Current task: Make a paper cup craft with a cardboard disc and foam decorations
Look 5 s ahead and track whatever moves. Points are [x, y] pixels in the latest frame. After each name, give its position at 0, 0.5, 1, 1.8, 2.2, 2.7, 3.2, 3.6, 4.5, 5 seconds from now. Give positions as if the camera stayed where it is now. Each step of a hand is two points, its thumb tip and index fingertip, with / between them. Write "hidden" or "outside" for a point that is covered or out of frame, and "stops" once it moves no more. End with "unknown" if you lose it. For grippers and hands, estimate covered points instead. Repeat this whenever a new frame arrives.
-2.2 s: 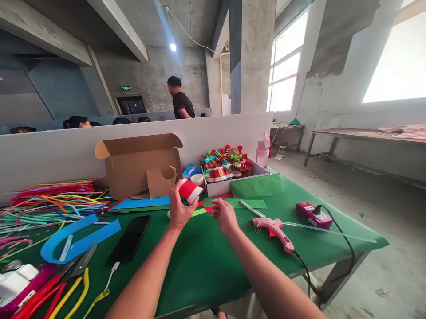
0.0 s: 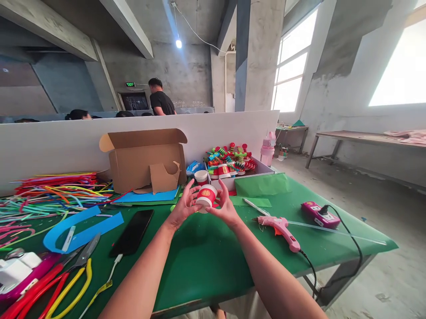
red and white paper cup: [206, 197] [204, 199] [204, 200] [195, 194] [182, 189] [176, 188] [196, 195] [201, 198] [203, 207] [208, 213]
left hand: [203, 203]/[195, 179] [206, 206]/[195, 179] [207, 206]/[195, 179] [188, 192]/[188, 178] [174, 186]/[180, 182] [169, 185]/[176, 181] [192, 192]/[190, 182] [201, 195]/[194, 185] [210, 211]/[207, 194] [209, 210]/[206, 195]
right hand: [205, 208]/[217, 178] [205, 210]/[216, 179] [206, 208]/[214, 180] [217, 192]/[216, 191] [215, 195]/[216, 199] [218, 193]/[222, 201] [207, 201]/[210, 188] [204, 204]/[213, 186] [208, 198]/[208, 199] [221, 190]/[217, 198]

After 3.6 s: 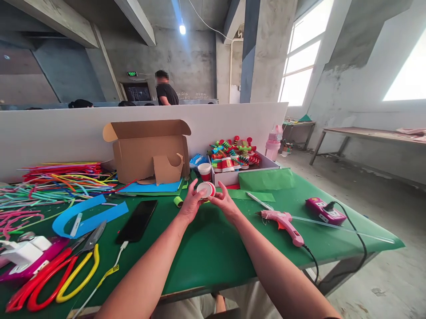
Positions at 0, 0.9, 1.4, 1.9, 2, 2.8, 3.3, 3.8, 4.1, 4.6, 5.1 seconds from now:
red and white paper cup: [205, 191] [207, 200] [211, 206] [211, 205] [211, 204] [213, 205] [213, 205] [213, 205] [211, 205] [208, 207] [208, 207]
dark green coiled pipe cleaner: hidden hidden hidden hidden hidden hidden hidden [191, 183] [184, 188] [184, 185] [196, 192]
left hand: [205, 187]/[198, 177] [214, 203]/[211, 187] [213, 203]/[210, 187] [171, 182]/[172, 177] [170, 182]/[172, 178] [179, 182]/[180, 186] [205, 188]/[201, 188] [192, 179]/[193, 174] [186, 184]/[182, 184] [190, 184]/[188, 183] [202, 190]/[202, 189]
right hand: [208, 196]/[217, 179] [212, 191]/[212, 192] [225, 183]/[221, 191] [204, 202]/[206, 189] [205, 202]/[206, 190] [227, 184]/[227, 187] [222, 187]/[220, 191] [224, 185]/[221, 188] [205, 201]/[209, 188] [210, 185]/[211, 180] [206, 190]/[207, 185]

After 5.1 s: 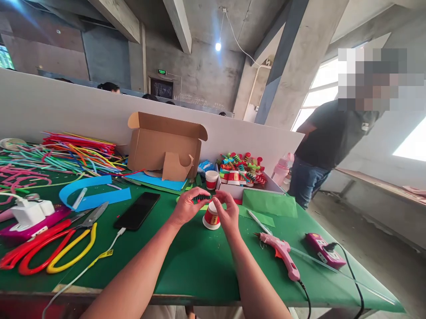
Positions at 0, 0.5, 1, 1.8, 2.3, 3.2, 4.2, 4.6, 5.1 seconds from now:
dark green coiled pipe cleaner: [203, 198] [205, 197] [208, 195] [207, 196] [210, 200] [214, 193] [212, 196] [208, 201] [208, 197]
left hand: [210, 198]/[210, 196] [212, 200]/[210, 192] [207, 197]/[207, 194] [209, 198]/[210, 196] [211, 200]/[213, 201] [190, 186]/[191, 188] [205, 193]/[205, 189] [209, 196]/[207, 198] [191, 186]/[188, 194]
right hand: [213, 198]/[215, 193] [213, 198]/[214, 196] [213, 198]/[215, 191] [211, 201]/[213, 195] [212, 205]/[210, 199] [219, 195]/[220, 192] [213, 199]/[214, 196] [207, 203]/[207, 200] [213, 198]/[213, 195]

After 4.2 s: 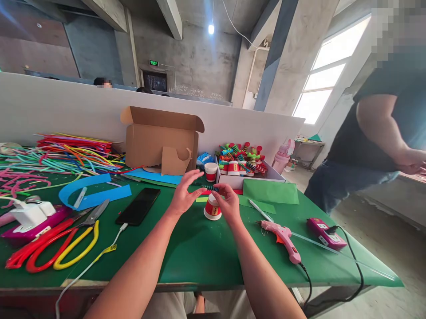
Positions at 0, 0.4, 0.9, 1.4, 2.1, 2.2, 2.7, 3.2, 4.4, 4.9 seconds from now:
dark green coiled pipe cleaner: [212, 188] [207, 193] [207, 189] [213, 185] [213, 185] [213, 185] [206, 190] [206, 189] [197, 188] [201, 192]
left hand: [204, 185]/[203, 181] [208, 187]/[206, 190] [189, 179]/[187, 187] [194, 182]/[187, 189] [200, 183]/[194, 167] [206, 189]/[203, 171] [211, 190]/[210, 188] [212, 192]/[210, 186] [205, 187]/[204, 187] [210, 192]/[208, 191]
right hand: [212, 191]/[213, 188] [207, 195]/[207, 192] [212, 190]/[213, 187] [218, 187]/[219, 184] [220, 185]/[221, 185] [219, 186]/[219, 186] [212, 191]/[212, 186] [212, 191]/[214, 189] [220, 188]/[218, 185] [215, 190]/[212, 193]

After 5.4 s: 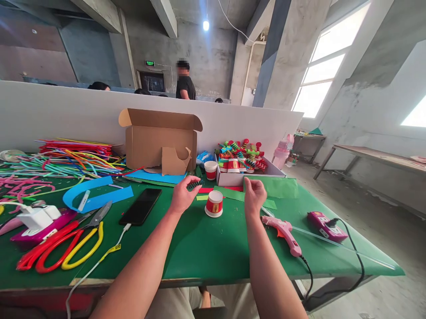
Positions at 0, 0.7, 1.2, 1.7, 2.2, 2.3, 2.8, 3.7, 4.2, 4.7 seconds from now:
pink hot glue gun: [282, 229] [282, 229] [282, 229] [282, 229] [298, 215] [293, 206] [239, 190] stops
dark green coiled pipe cleaner: [194, 184] [201, 187] [201, 188] [204, 190] [201, 185] stops
left hand: [201, 184]/[200, 182] [207, 187]/[206, 186] [210, 188]/[209, 187] [210, 191]/[207, 187] [207, 184]/[204, 182] [207, 185]/[204, 182] stops
right hand: [248, 178]/[246, 184] [213, 189]/[213, 186] [218, 185]/[216, 186] [288, 220]/[293, 231] [294, 224]/[296, 227] [291, 215]/[289, 222] [239, 193]/[233, 203] stops

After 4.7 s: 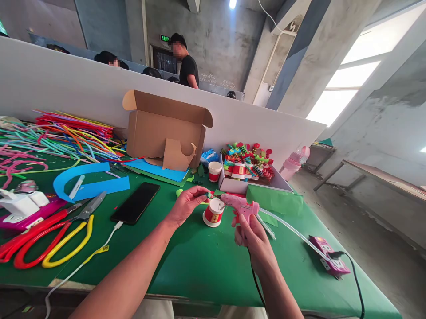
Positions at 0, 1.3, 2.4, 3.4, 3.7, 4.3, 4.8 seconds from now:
pink hot glue gun: [242, 206] [238, 208] [287, 246] stops
dark green coiled pipe cleaner: [204, 196] [202, 195] [193, 190] [198, 201] stops
left hand: [209, 195]/[209, 193] [203, 193]/[206, 188] [199, 191]/[200, 187] [204, 203]/[206, 202] [204, 204]/[207, 202] stops
right hand: [240, 212]/[233, 222] [238, 213]/[232, 222] [241, 214]/[244, 208] [208, 212]/[213, 200] stops

